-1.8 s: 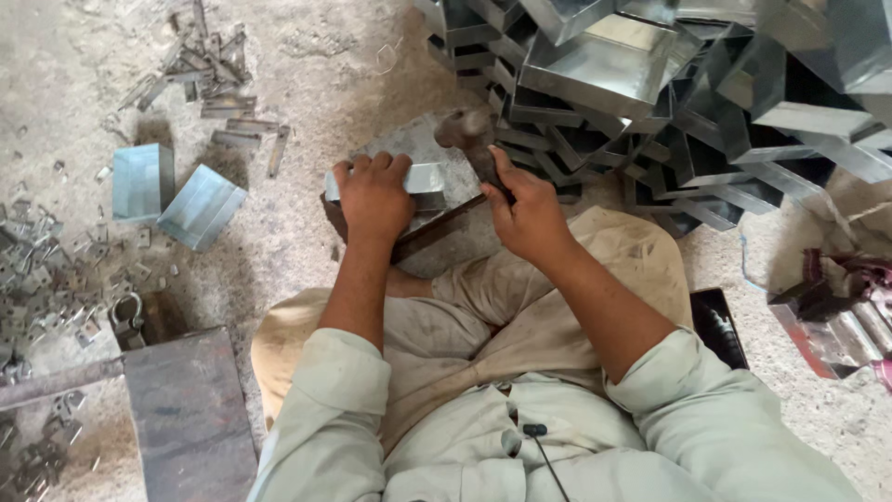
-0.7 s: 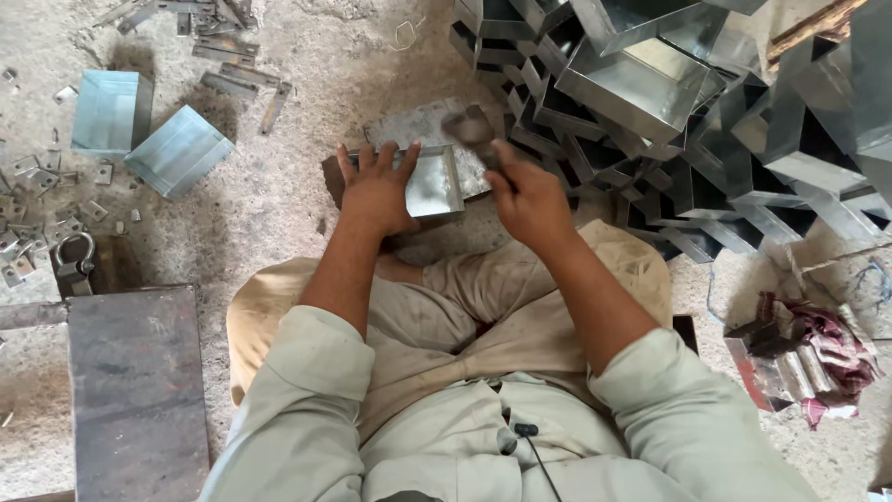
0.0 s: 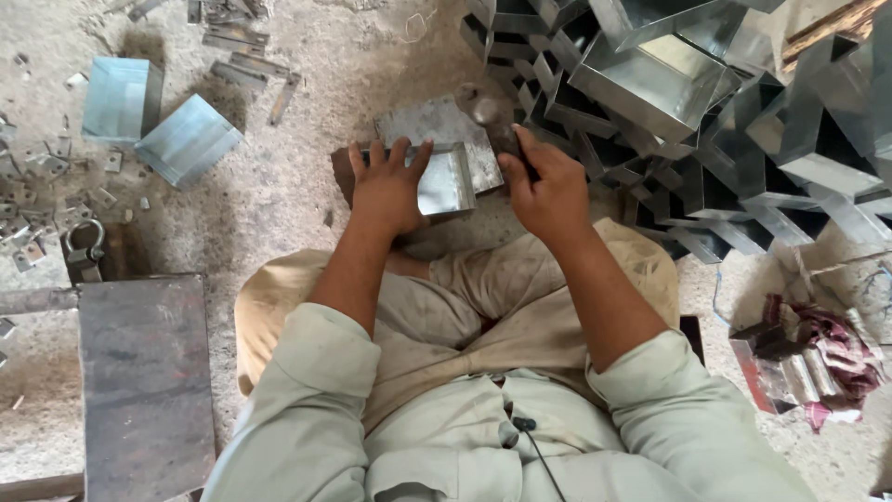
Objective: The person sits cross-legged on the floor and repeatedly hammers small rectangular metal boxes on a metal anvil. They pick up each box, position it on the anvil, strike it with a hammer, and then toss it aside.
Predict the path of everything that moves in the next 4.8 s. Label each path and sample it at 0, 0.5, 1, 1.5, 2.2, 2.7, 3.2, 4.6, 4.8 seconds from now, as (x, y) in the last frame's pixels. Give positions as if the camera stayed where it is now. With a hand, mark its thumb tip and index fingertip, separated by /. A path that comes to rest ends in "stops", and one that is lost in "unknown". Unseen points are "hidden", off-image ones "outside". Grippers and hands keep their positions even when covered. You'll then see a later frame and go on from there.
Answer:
hammer: (498, 131) (514, 147) (498, 153) (504, 169) (782, 230) (492, 164) (611, 126) (482, 195) (486, 190)
small sheet-metal box: (426, 180) (428, 183) (435, 179) (415, 166) (415, 134) (411, 120) (401, 181) (150, 88) (150, 88)
left hand: (425, 222)/(429, 145) (418, 223)/(425, 146) (428, 224)/(429, 141) (417, 216)/(406, 132) (439, 191)/(365, 96) (439, 181)/(378, 94) (404, 163)/(388, 142) (352, 156)/(330, 137) (363, 154)/(343, 140)
right hand: (504, 162)/(515, 135) (533, 172)/(536, 155) (504, 185)/(517, 157) (512, 198)/(520, 177) outside/(830, 214) (513, 201)/(523, 165) (613, 180)/(611, 143) (491, 201)/(500, 167) (504, 188)/(516, 151)

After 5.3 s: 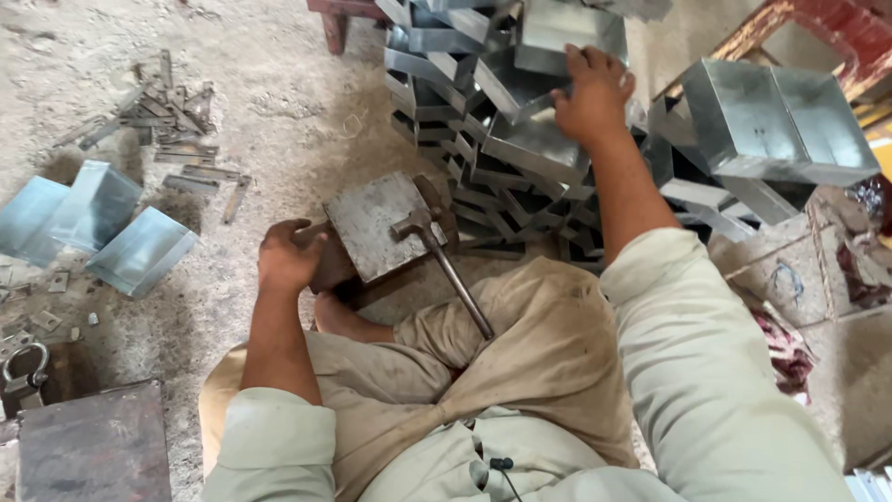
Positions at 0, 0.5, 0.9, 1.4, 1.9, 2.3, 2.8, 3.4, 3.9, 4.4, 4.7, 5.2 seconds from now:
hammer: (435, 248) (435, 248) (434, 256) (596, 151) (480, 171) (443, 213) (438, 241) (405, 223) (432, 210) (638, 245) (408, 227) (430, 232)
small sheet-metal box: (569, 39) (455, 184) (348, 254) (346, 250) (348, 241) (350, 245) (362, 250) (362, 251) (364, 247) (359, 210) (355, 208) (366, 205)
left hand: (322, 237)/(305, 224) (329, 223)/(352, 229) (320, 255)/(317, 226) (339, 240)/(351, 226) (341, 236)/(354, 222) (342, 239)/(354, 225) (367, 244)/(349, 218) (378, 296)/(358, 220) (378, 294)/(351, 212) (389, 260)/(316, 193) stops
right hand: (557, 94)/(573, 48) (492, 212)/(485, 209) (433, 278)/(444, 244) (549, 217)/(589, 178) (481, 233)/(493, 197) (455, 258)/(455, 224) (462, 272)/(459, 243) (439, 246)/(428, 218) (454, 243)/(457, 210) (734, 240)/(717, 248) (451, 248)/(454, 221) (454, 256)/(457, 221)

